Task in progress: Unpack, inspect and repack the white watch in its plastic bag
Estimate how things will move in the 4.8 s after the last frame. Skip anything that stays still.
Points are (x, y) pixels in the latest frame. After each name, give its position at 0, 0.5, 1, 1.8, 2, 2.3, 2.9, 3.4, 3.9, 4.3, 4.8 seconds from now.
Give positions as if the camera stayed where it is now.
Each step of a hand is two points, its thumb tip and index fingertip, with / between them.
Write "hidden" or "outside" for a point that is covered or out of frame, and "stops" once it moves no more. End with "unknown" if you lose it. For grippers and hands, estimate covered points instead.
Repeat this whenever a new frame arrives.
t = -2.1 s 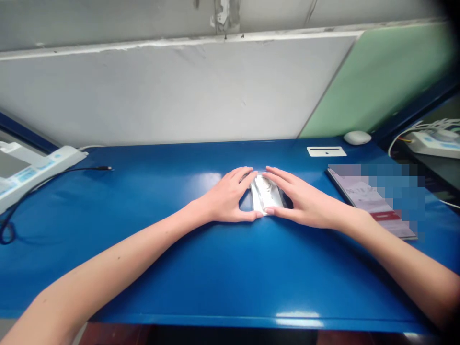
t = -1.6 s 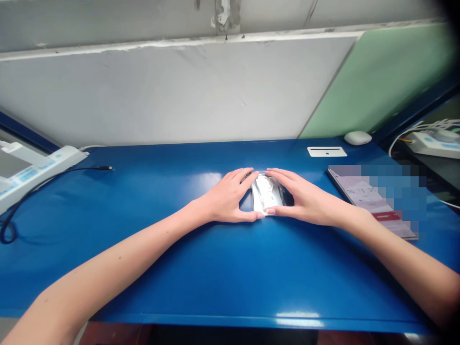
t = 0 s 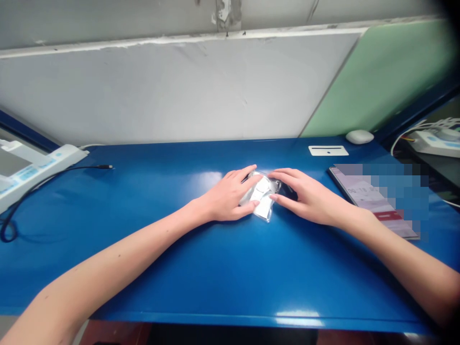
clear plastic bag with white label: (262, 196) (260, 195) (263, 193) (263, 192) (263, 192) (262, 190) (263, 181) (263, 182) (262, 189) stops
left hand: (257, 204)/(263, 177) (261, 207)/(261, 175) (263, 207)/(261, 174) (262, 212)/(261, 174) (261, 211)/(261, 173) (249, 201)/(264, 181) (256, 193)/(263, 179) (253, 187)/(261, 171) (257, 202)/(264, 178) (259, 205)/(255, 174) (260, 205)/(257, 179)
right hand: (274, 197)/(266, 177) (266, 217)/(263, 175) (273, 212)/(265, 174) (274, 209)/(268, 173) (273, 208)/(268, 173) (276, 194)/(273, 175) (279, 192)/(268, 179) (285, 178)/(280, 168) (277, 188)/(269, 173) (273, 198)/(268, 174) (279, 189)/(267, 177)

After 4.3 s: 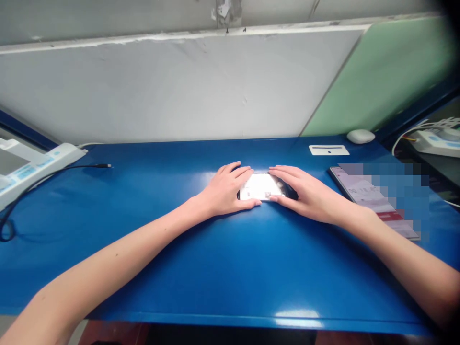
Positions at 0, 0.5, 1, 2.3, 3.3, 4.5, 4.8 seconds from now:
right hand: (273, 198)/(268, 174) (279, 189)/(267, 176) (287, 188)/(271, 179) (288, 186)/(275, 179) (283, 188)/(277, 184) (275, 191)/(274, 190) (276, 191)/(276, 188)

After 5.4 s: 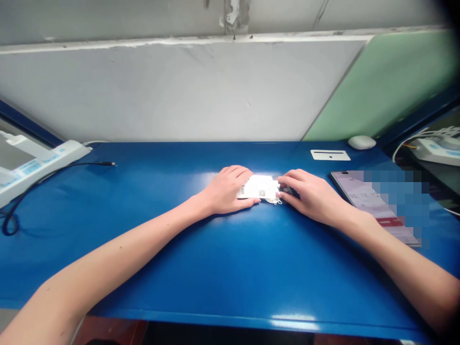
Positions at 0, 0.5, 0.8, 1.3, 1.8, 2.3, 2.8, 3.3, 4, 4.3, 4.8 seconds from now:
white wristwatch: hidden hidden hidden hidden hidden (278, 190) (283, 185) (282, 185) (291, 176) (311, 160) (304, 170)
left hand: (259, 201)/(255, 179) (258, 199)/(255, 179) (255, 196)/(250, 176) (255, 198)/(254, 175) (253, 196)/(250, 176) (254, 201)/(256, 179) (255, 199)/(254, 177) (255, 199)/(254, 178) (253, 192)/(248, 176) (256, 197)/(251, 178) (261, 192)/(251, 155)
right hand: (279, 192)/(278, 185) (281, 191)/(278, 183) (285, 189)/(282, 182) (275, 195)/(270, 181) (276, 191)/(278, 185) (274, 194)/(273, 187) (282, 192)/(283, 183) (277, 193)/(275, 183) (290, 181)/(290, 174) (312, 160)/(310, 155) (305, 175)/(305, 168)

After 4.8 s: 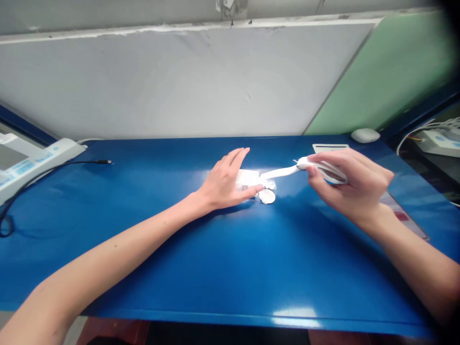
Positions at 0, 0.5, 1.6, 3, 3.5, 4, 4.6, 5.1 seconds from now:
clear plastic bag with white label: (254, 182) (255, 195) (240, 188) stops
white wristwatch: (308, 164) (308, 169) (262, 139) (301, 107) (271, 132) (264, 141) (264, 151) (267, 149)
left hand: (262, 188)/(251, 150) (263, 182)/(263, 189) (279, 167)/(296, 184) (267, 174)/(284, 194) (266, 158)/(274, 156) (270, 167)/(270, 172) (277, 171)/(277, 179) (272, 163)/(277, 180)
right hand: (308, 169)/(308, 162) (302, 175)/(309, 166) (254, 140)/(238, 135) (305, 88)/(291, 83) (263, 122)/(256, 125) (254, 128)/(243, 138) (253, 132)/(242, 134) (257, 131)/(249, 127)

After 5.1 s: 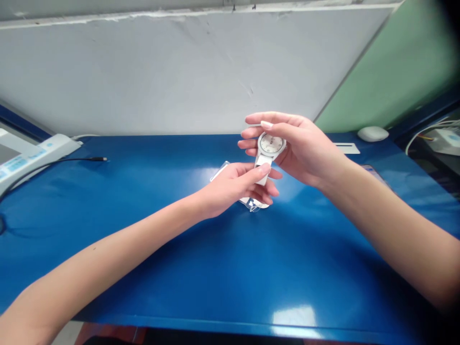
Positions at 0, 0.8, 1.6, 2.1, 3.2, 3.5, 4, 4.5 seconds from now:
clear plastic bag with white label: (241, 190) (241, 190) (241, 190) (241, 190) (252, 193) (265, 196) (264, 190) (263, 190)
white wristwatch: (270, 147) (270, 148) (270, 142) (265, 146) (303, 178) (300, 178) (296, 180) (283, 184)
left hand: (276, 162)/(280, 180) (280, 164)/(283, 182) (268, 155)/(273, 167) (247, 160)/(261, 150) (250, 211)/(248, 180) (267, 214)/(258, 184) (265, 204)/(258, 177) (267, 206)/(262, 182)
right hand: (260, 127)/(251, 122) (259, 123)/(248, 124) (270, 112)/(262, 115) (256, 144)/(248, 121) (305, 173)/(311, 144) (308, 171)/(313, 138) (299, 175)/(302, 146) (280, 182)/(266, 169)

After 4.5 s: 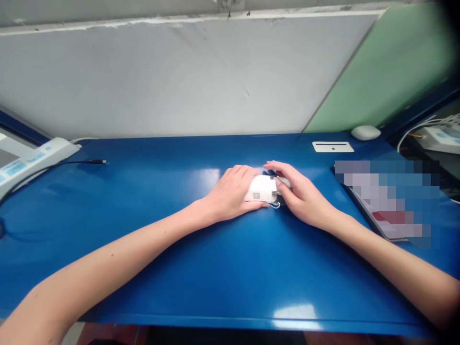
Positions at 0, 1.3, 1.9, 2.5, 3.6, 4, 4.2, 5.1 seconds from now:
white wristwatch: (280, 183) (269, 181) hidden hidden hidden hidden hidden hidden
left hand: (265, 204)/(261, 181) (259, 198)/(252, 174) (257, 197)/(252, 174) (258, 197)/(253, 175) (263, 200)/(254, 167) (262, 200)/(254, 169) (261, 198)/(256, 168) (262, 199)/(256, 172)
right hand: (277, 181)/(264, 169) (276, 191)/(265, 179) (276, 192)/(265, 181) (279, 192)/(265, 182) (283, 182)/(278, 164) (285, 174)/(277, 164) (282, 175)/(274, 169) (275, 191)/(267, 185)

